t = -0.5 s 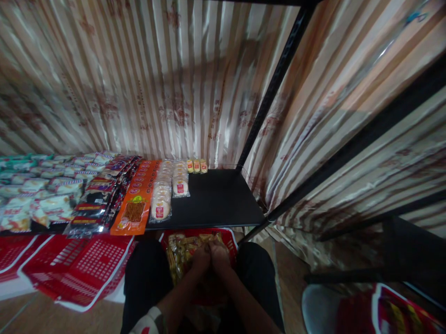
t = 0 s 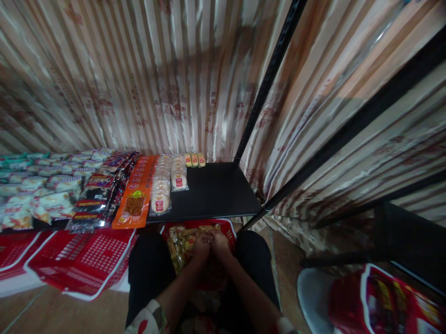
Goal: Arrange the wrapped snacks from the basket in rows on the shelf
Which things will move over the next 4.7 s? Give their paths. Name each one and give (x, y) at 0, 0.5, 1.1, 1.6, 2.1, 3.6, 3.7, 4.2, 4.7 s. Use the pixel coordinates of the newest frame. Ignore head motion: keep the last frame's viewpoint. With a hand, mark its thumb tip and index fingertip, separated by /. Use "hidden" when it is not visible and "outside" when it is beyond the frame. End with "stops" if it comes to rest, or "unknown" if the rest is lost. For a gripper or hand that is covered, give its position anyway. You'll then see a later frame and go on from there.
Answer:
small yellow wrapped snack: hidden (211, 237) (210, 237) (208, 235) (207, 238) (206, 213) (206, 212) (205, 202) (205, 192)
left hand: (207, 241)/(210, 240) (205, 241)/(209, 239) (206, 244)/(208, 234) (205, 239)/(207, 233) (205, 236)/(208, 235) (206, 212)/(202, 209) (205, 210)/(202, 208) (203, 201)/(202, 196) (202, 194)/(202, 190)

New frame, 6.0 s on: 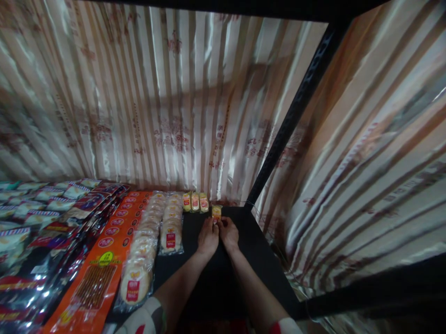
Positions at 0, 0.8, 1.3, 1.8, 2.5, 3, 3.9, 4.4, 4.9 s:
small yellow wrapped snack: (216, 215) (215, 203) (212, 202) stops
left hand: (216, 226)/(215, 218) (211, 225)/(210, 214) (210, 225)/(209, 214) (210, 227)/(211, 216) (206, 266)/(208, 259) (191, 332)/(199, 329) outside outside outside
right hand: (220, 221)/(219, 220) (220, 208)/(219, 208) (216, 207)/(215, 205) (219, 212)/(219, 208) (210, 258)/(206, 252) (203, 328)/(196, 318) outside outside outside

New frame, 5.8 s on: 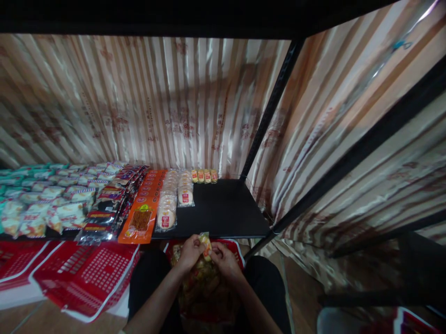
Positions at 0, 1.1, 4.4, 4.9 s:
small yellow wrapped snack: (206, 246) (208, 204) (196, 178) (195, 181)
left hand: (205, 245)/(204, 244) (206, 209)/(207, 205) (202, 184)/(199, 182) (202, 185)/(200, 181)
right hand: (209, 250)/(206, 247) (210, 207)/(208, 207) (192, 190)/(186, 185) unknown

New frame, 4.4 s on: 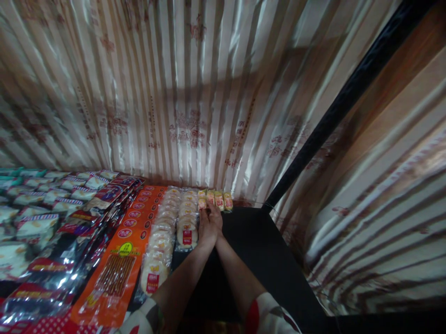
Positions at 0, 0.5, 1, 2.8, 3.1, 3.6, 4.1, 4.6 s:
left hand: (210, 216)/(206, 210) (211, 217)/(208, 209) (212, 229)/(211, 223) unknown

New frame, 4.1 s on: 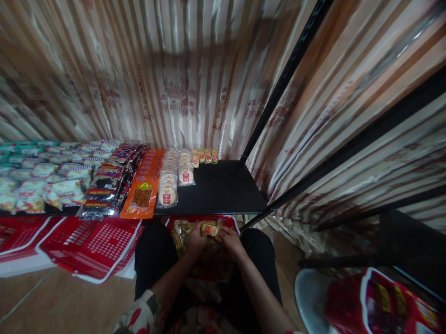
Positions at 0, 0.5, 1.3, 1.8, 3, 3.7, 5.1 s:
small yellow wrapped snack: (209, 229) (214, 228) (213, 211) (212, 196) (210, 178) (208, 167) (204, 159)
left hand: (203, 232)/(205, 223) (209, 231)/(210, 225) (210, 216)/(212, 216) (210, 203)/(210, 203) (207, 184)/(208, 183) (208, 172)/(208, 171) (205, 166)/(205, 163)

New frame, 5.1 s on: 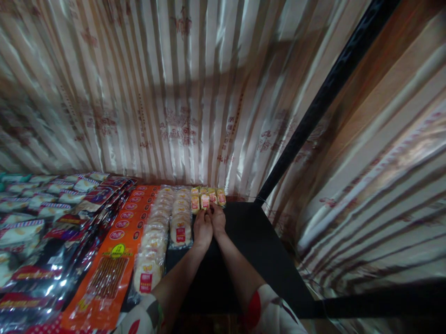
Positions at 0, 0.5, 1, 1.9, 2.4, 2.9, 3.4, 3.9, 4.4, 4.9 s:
left hand: (205, 216)/(206, 210) (206, 217)/(208, 212) (209, 232)/(210, 227) (218, 329)/(227, 324) outside unknown
right hand: (210, 210)/(208, 204) (210, 213)/(208, 206) (212, 230)/(209, 221) (224, 321)/(211, 303) outside/(228, 323) outside/(224, 327) outside/(222, 331) outside outside outside

